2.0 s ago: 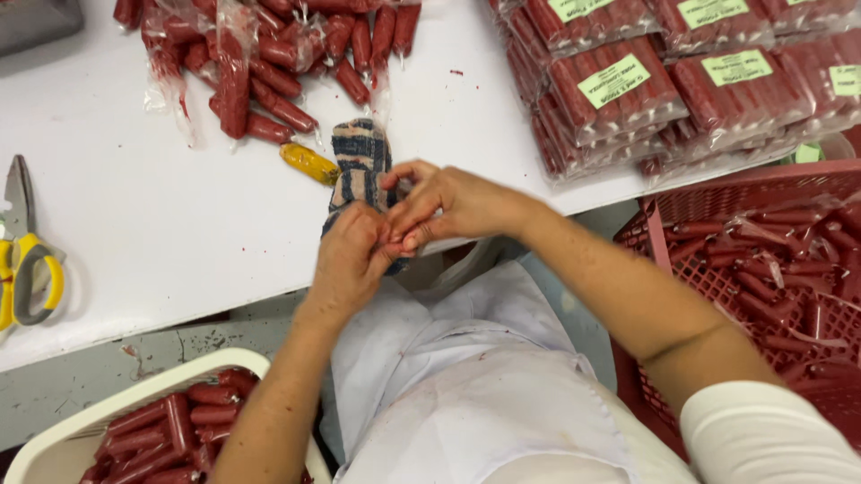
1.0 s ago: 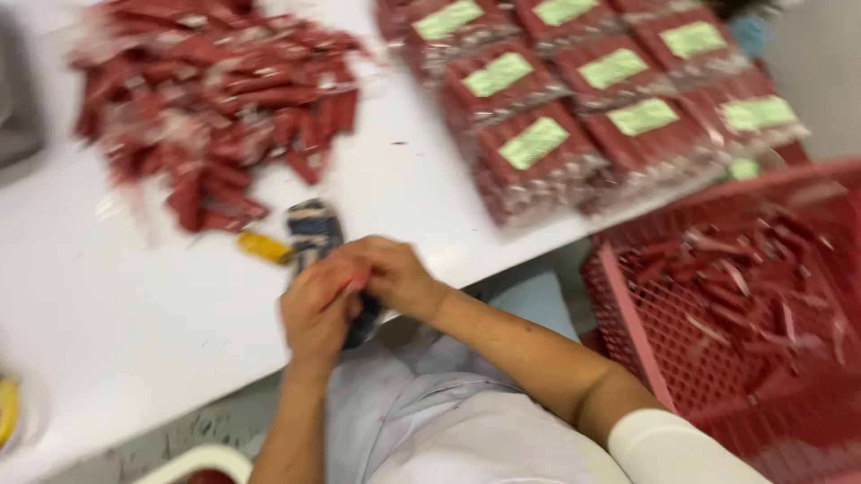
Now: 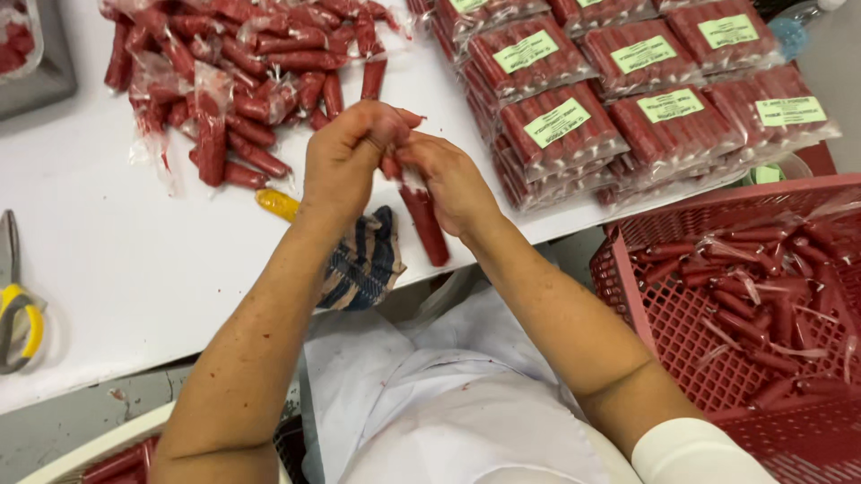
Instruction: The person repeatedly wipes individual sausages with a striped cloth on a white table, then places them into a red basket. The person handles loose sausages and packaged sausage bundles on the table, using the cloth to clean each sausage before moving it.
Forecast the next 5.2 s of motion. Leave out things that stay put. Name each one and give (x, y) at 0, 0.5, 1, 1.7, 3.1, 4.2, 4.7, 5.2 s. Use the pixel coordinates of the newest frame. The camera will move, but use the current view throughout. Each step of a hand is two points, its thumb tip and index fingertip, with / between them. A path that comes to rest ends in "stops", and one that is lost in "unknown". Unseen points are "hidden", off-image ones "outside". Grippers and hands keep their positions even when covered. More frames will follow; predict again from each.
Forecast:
red sausage in clear casing: (424, 223) (378, 270) (392, 354) (331, 237) (356, 267) hidden hidden hidden
red sausage in clear casing: (319, 120) (319, 120) (319, 120) (319, 120) (319, 120) (377, 209) (370, 224) (298, 242)
left hand: (393, 119)/(405, 132) (296, 278)/(315, 283) (368, 381)/(381, 380) (350, 252)/(362, 262) (349, 265)/(364, 267) (356, 244)/(316, 192) (357, 244)/(349, 262) (282, 247)/(281, 263)
right hand: (400, 154)/(389, 138) (373, 267)/(372, 262) (395, 371)/(404, 376) (338, 242)/(335, 243) (345, 282)/(327, 234) (352, 173)/(332, 182) (405, 191)/(340, 150) (277, 217)/(283, 229)

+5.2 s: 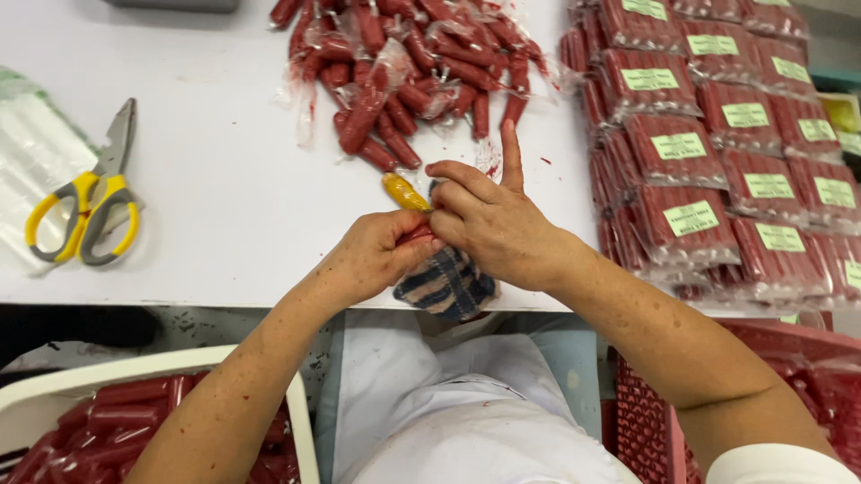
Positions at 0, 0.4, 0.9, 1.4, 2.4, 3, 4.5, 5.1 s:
red sausage in clear casing: (420, 235) (386, 261) (326, 232) (292, 239) (440, 187) (466, 254) (485, 253) (466, 287)
left hand: (438, 241)/(428, 255) (417, 292)/(393, 298) (342, 232)/(327, 267) (299, 245)/(288, 273) (438, 142)/(450, 154) (300, 196)/(302, 161) (463, 264)/(457, 274) (473, 322)/(458, 285)
right hand: (452, 213)/(452, 226) (407, 235)/(407, 214) (358, 161)/(355, 145) outside (420, 216)/(413, 240) (467, 256)/(466, 262) (524, 265)/(498, 256) (492, 298)/(482, 294)

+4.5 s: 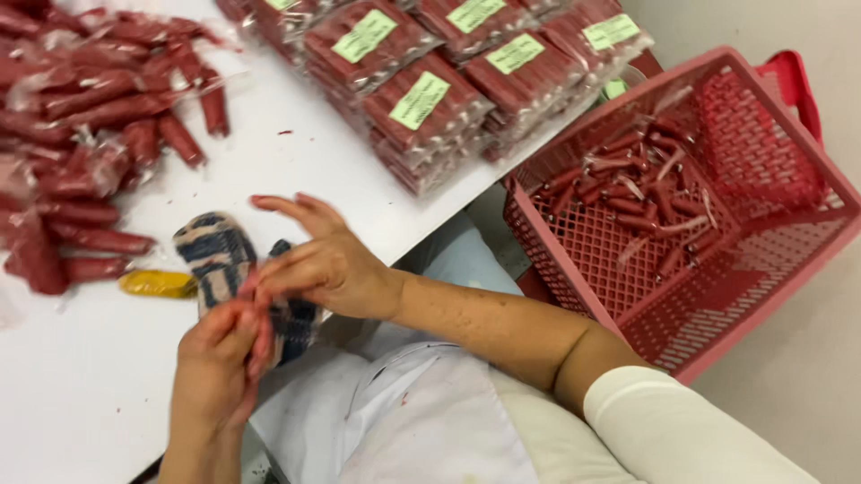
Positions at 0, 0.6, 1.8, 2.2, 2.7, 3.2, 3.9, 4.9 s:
red sausage in clear casing: (256, 293) (273, 331) hidden hidden hidden hidden hidden hidden
red sausage in clear casing: (214, 109) (214, 109) (215, 111) (329, 226) (323, 299) (323, 306) (290, 327) (286, 323)
left hand: (258, 310)/(261, 323) (314, 347)/(277, 326) (232, 126)/(199, 113) (340, 252)/(317, 240) (167, 256)/(243, 296) (329, 379)/(354, 381) (319, 303)/(327, 304) (310, 336)/(274, 328)
right hand: (278, 288)/(256, 294) (304, 319)/(288, 327) (565, 229)/(582, 207) (326, 161)/(297, 162) (334, 282)/(341, 305) (330, 371)/(343, 366) (301, 286)/(297, 279) (297, 333)/(286, 337)

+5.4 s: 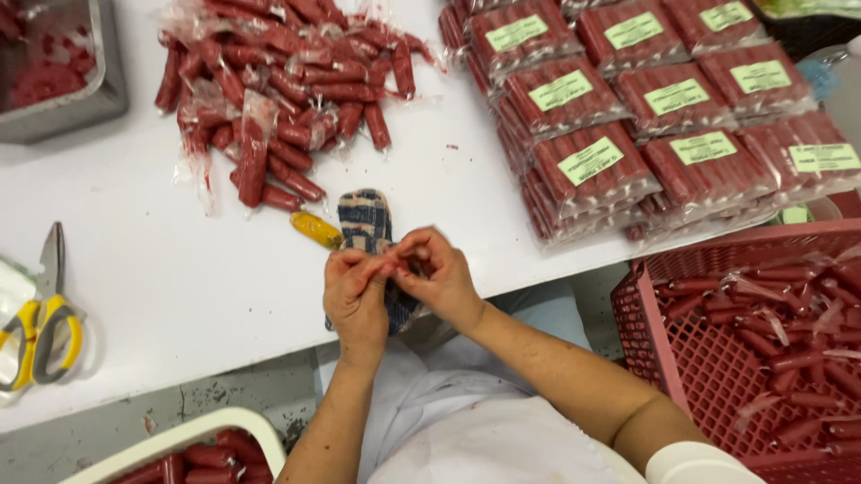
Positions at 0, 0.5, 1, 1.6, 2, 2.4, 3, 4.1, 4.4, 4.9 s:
red sausage in clear casing: (397, 269) (560, 309) hidden hidden hidden hidden hidden hidden hidden hidden
red sausage in clear casing: (344, 91) (344, 91) (344, 92) (431, 263) (424, 239) (402, 280) (410, 393) (393, 298) (397, 275) (434, 341)
left hand: (388, 262)/(388, 261) (407, 199)/(443, 184) (386, 111)/(388, 106) (415, 147)/(424, 169) (436, 194)/(450, 191) (255, 309)/(296, 262) (395, 368)/(420, 352) (419, 319)/(390, 295) (403, 310)/(355, 276) (401, 273)/(412, 278)
right hand: (389, 274)/(401, 247) (561, 299)/(541, 306) (594, 320)/(568, 286) (436, 231)/(426, 240) (426, 247)/(412, 248) (397, 299)/(397, 295) (442, 372)/(440, 368) (401, 309)/(393, 309) (386, 286)/(386, 262) (402, 311)/(400, 335)

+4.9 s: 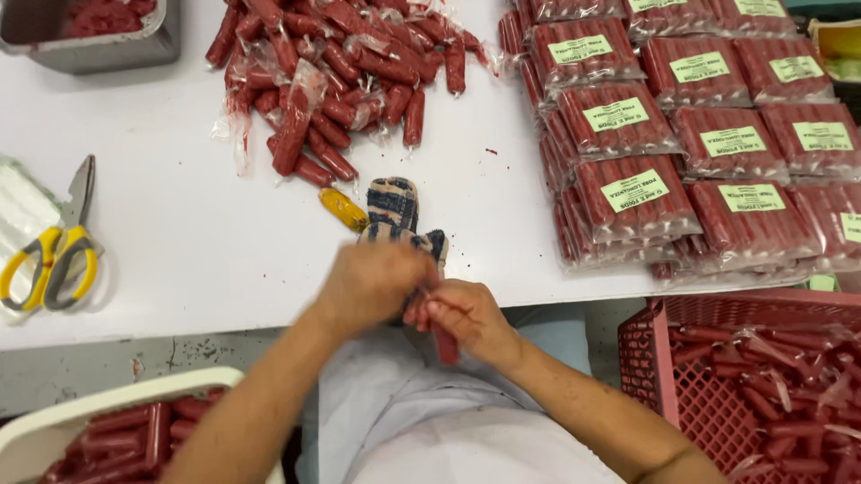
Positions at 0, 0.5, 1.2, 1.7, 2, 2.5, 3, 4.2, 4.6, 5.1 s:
red sausage in clear casing: (413, 117) (418, 104) (456, 256) (412, 275) (322, 279) (164, 258) (258, 301) (385, 251) (418, 265) (393, 317)
left hand: (426, 265)/(434, 271) (429, 132)/(405, 122) (474, 258)/(456, 216) (439, 278)/(422, 289) (378, 294)/(358, 290) (254, 301)/(259, 289) (294, 317)/(305, 320) (400, 224)/(401, 230) (356, 326)/(394, 328) (420, 301)/(436, 301)
right hand: (418, 303)/(410, 325) (699, 411)/(699, 368) (478, 204)/(472, 219) (446, 260)/(439, 248) (380, 257)/(363, 259) (267, 207)/(280, 213) outside (419, 251)/(416, 268) (396, 313)/(399, 311) (447, 301)/(448, 298)

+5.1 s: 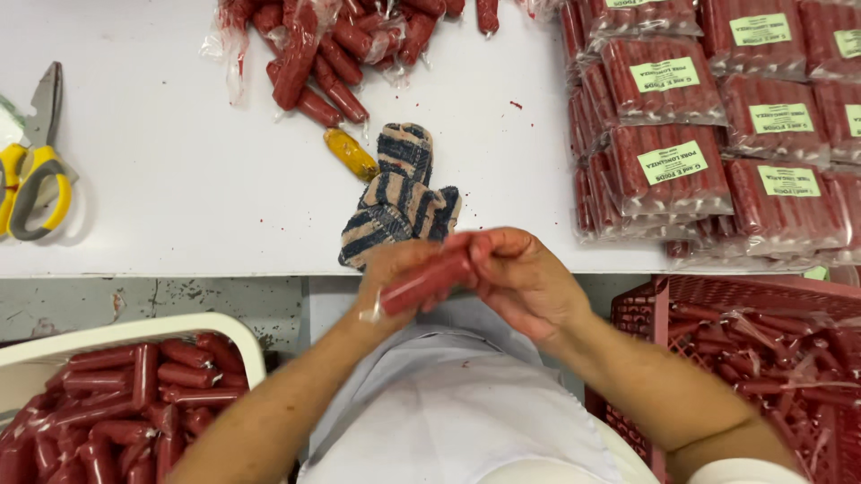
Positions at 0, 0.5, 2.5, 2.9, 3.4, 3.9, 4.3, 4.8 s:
red sausage in clear casing: (425, 281) (420, 226) hidden hidden hidden hidden hidden hidden
red sausage in clear casing: (487, 15) (487, 15) outside (476, 221) (472, 232) (441, 241) (447, 377) (419, 184)
left hand: (443, 262)/(459, 264) (409, 226)/(416, 226) (513, 28)/(515, 28) (558, 107)/(559, 105) (506, 167)/(502, 180) (425, 303)/(430, 318) (435, 331)/(448, 324) (442, 217)/(447, 223)
right hand: (472, 265)/(473, 262) (428, 230)/(422, 237) (656, 405)/(639, 354) (534, 138)/(533, 132) (481, 233)/(474, 251) (428, 302)/(417, 296) (487, 359)/(483, 357) (437, 202)/(435, 199)

